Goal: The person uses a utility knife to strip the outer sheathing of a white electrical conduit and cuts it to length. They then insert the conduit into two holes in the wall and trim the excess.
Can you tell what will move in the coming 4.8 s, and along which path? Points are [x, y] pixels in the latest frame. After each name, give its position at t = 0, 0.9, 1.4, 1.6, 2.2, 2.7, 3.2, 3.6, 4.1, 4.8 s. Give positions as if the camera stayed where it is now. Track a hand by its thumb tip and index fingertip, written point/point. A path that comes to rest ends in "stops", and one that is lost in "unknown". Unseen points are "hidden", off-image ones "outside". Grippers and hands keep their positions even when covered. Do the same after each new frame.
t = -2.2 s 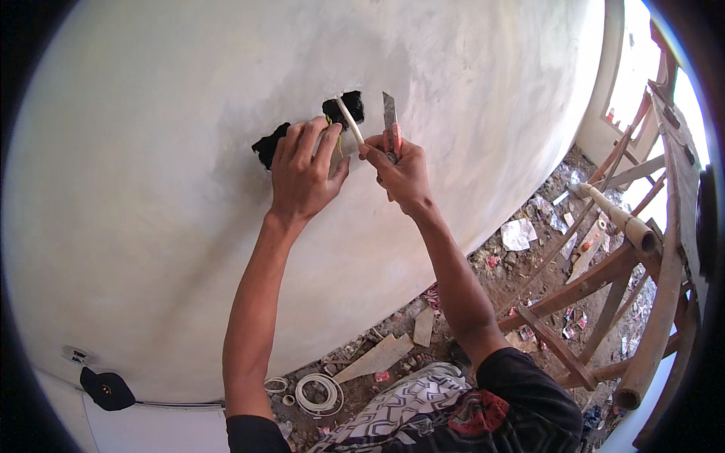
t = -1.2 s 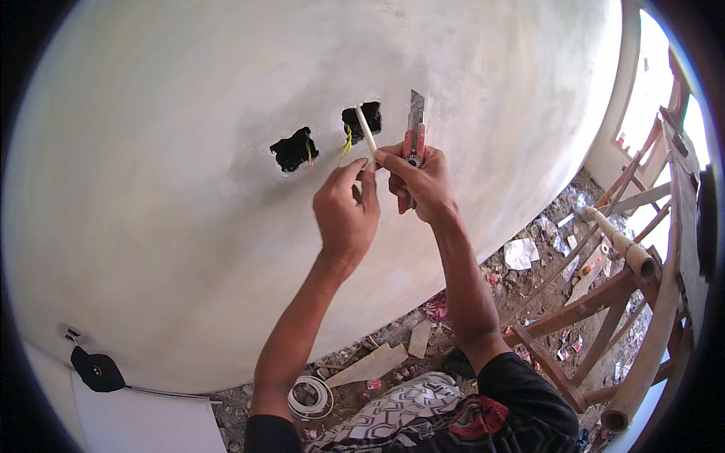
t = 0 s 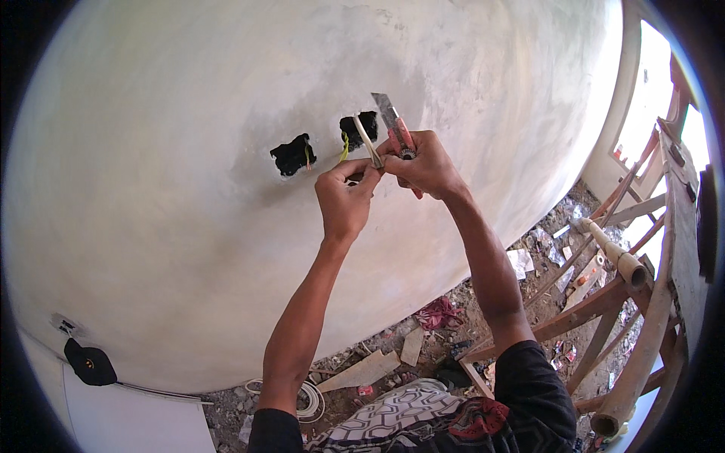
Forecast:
red utility knife: [399, 135] [415, 141] [418, 136] [415, 129] [406, 131] [406, 135] [395, 170] [391, 174] [407, 139] [375, 147]
white electrical cable: [367, 142] [371, 134] [370, 132] [369, 133] [369, 136] [367, 135] [361, 139] [361, 139] [363, 135] [356, 128]
left hand: [378, 166]/[375, 163] [381, 151]/[383, 161] [379, 147]/[380, 150] [376, 131]/[369, 122] [371, 121]/[365, 134] [369, 113]/[361, 121] [347, 98]/[343, 110] [334, 87]/[333, 96] [360, 129]/[354, 119] [340, 117]/[343, 114]
right hand: [386, 162]/[382, 162] [389, 147]/[389, 155] [396, 138]/[388, 145] [389, 132]/[381, 139] [386, 122]/[365, 147] [379, 130]/[370, 151] [367, 171]/[371, 183] [372, 171]/[372, 178] [374, 149]/[368, 148] [359, 144]/[377, 165]

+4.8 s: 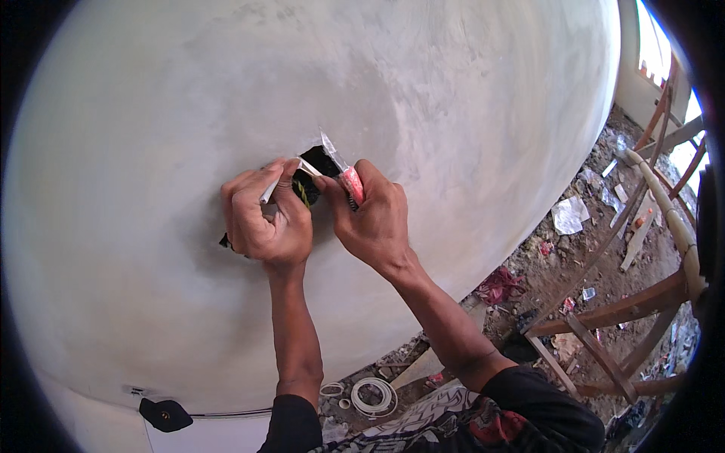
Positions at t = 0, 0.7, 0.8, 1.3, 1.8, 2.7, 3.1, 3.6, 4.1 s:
red utility knife: [347, 177] [420, 166] [431, 168] [406, 151] [387, 141] [393, 130] [379, 139] [366, 138] [361, 134]
white electrical cable: [308, 169] [323, 173] [318, 161] [330, 146] [334, 146] [341, 143] [337, 146] [334, 142] [336, 140]
left hand: [283, 164]/[275, 169] [365, 199]/[325, 184] [367, 180]/[319, 168] [353, 168]/[330, 158] [355, 172]/[348, 179] [366, 163]/[362, 183] [358, 164]/[359, 182] [360, 168]/[353, 171] [352, 166]/[353, 167]
right hand: [325, 181]/[355, 199] [397, 182]/[417, 172] [419, 187]/[427, 166] [419, 173]/[399, 139] [407, 157]/[400, 131] [415, 135]/[433, 137] [399, 147]/[421, 140] [391, 144]/[410, 135] [373, 145]/[398, 124]

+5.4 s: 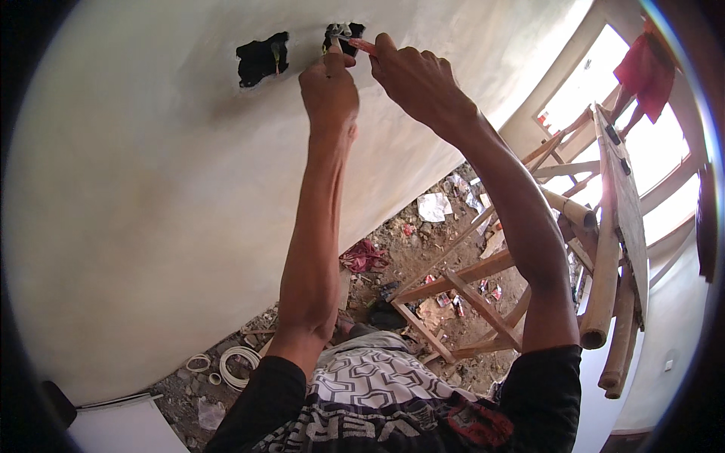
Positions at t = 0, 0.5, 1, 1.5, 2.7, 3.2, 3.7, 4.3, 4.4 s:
red utility knife: [361, 45] [375, 45] [380, 49] [369, 44] [363, 43] [362, 47] [353, 42] [363, 44] [371, 47]
left hand: [333, 52]/[355, 66] [348, 53]/[359, 60] [341, 61]/[344, 69] [343, 59]/[338, 69] [337, 54]/[332, 69] [320, 57]/[315, 75] [336, 54]/[330, 70] [326, 57]/[318, 79] [328, 57]/[320, 79]
right hand: [375, 63]/[389, 56] [387, 62]/[399, 56] [396, 62]/[408, 53] [386, 59]/[395, 46] [382, 55]/[392, 45] [382, 60]/[392, 52] [365, 54]/[384, 45] [387, 56]/[397, 50] [391, 59]/[401, 52]

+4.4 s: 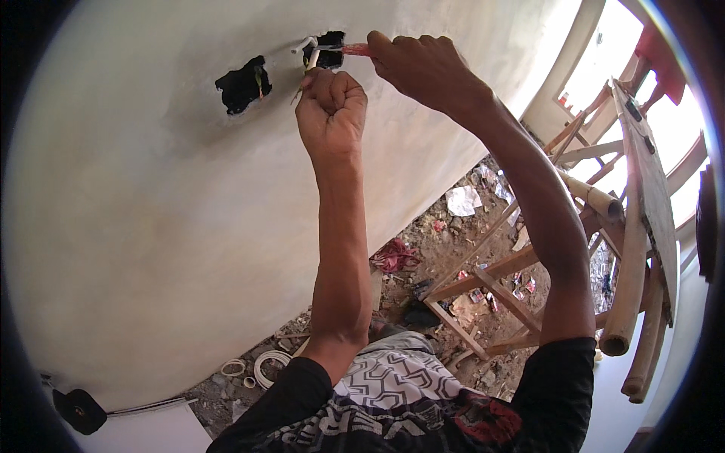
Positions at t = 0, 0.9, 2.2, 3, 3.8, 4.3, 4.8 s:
red utility knife: [355, 50] [345, 47] [413, 151] [403, 69] [394, 63] [403, 68] [408, 71]
white electrical cable: [313, 57] [303, 40] [301, 47] [329, 55] [327, 53] [330, 65] [333, 65]
left hand: [310, 69]/[307, 92] [325, 82]/[334, 98] [277, 129]/[262, 102] [316, 61]/[336, 41] [330, 74]/[337, 50] stops
right hand: [378, 59]/[387, 49] [368, 55]/[377, 45] [380, 156]/[375, 156] [350, 67]/[337, 58] [341, 77]/[334, 67] [339, 76]/[335, 71] [349, 74]/[342, 67]

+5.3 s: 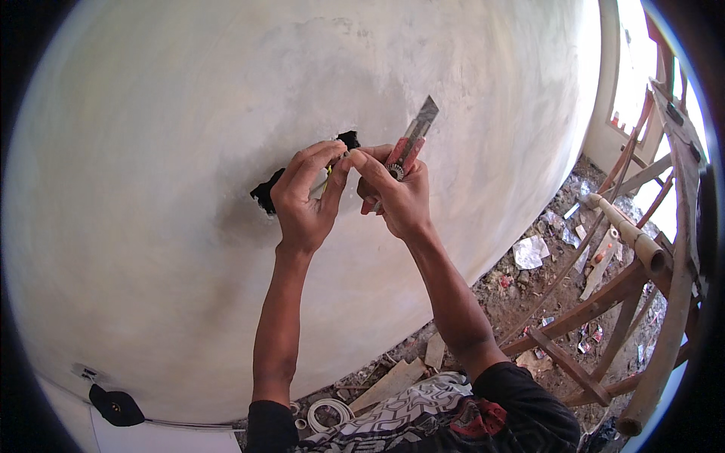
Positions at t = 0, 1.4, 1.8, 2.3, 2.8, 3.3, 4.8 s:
red utility knife: [407, 149] [389, 148] [394, 141] [395, 144] [397, 148] [399, 163] [405, 158]
left hand: [342, 162]/[343, 146] [349, 174]/[347, 171] [362, 174]/[352, 159] [358, 176]/[353, 160] [353, 171]/[355, 161] [362, 174]/[359, 167] [351, 164]/[368, 157]
right hand: [359, 155]/[351, 162] [354, 167]/[357, 160] [359, 159]/[359, 162] [357, 155]/[355, 165] [361, 157]/[351, 162] [364, 173]/[365, 179] [370, 177]/[373, 175]

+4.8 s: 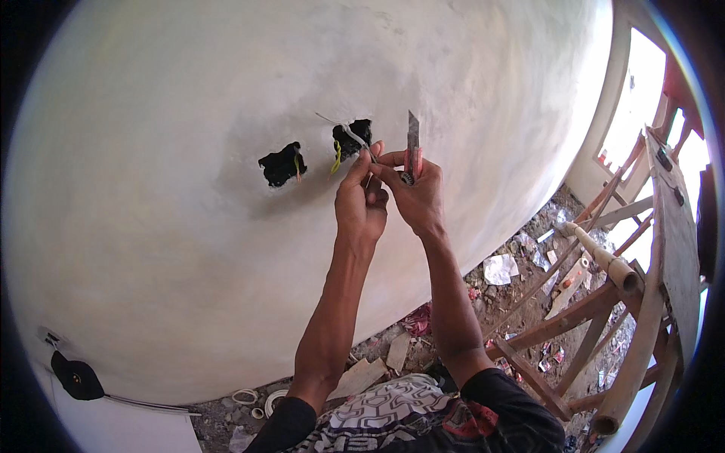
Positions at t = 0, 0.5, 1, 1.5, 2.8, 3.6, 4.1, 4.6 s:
red utility knife: [413, 154] [415, 148] [416, 138] [421, 138] [419, 151] [408, 136] [383, 127] [385, 122]
white electrical cable: [359, 140] [360, 138] [362, 137] [362, 137] [360, 138] [352, 134] [346, 135] [343, 132]
left hand: [360, 151]/[376, 147] [364, 152]/[377, 157] [373, 158]/[371, 148] [360, 141]/[371, 141] [373, 152]/[381, 155] [364, 143]/[363, 140] [362, 158]/[363, 157] [347, 165]/[348, 166]
right hand: [377, 167]/[379, 165] [381, 160]/[380, 163] [386, 158]/[386, 162] [386, 152]/[387, 162] [386, 159]/[383, 169] [379, 147]/[381, 150] [353, 146]/[361, 149] [358, 135]/[357, 151]

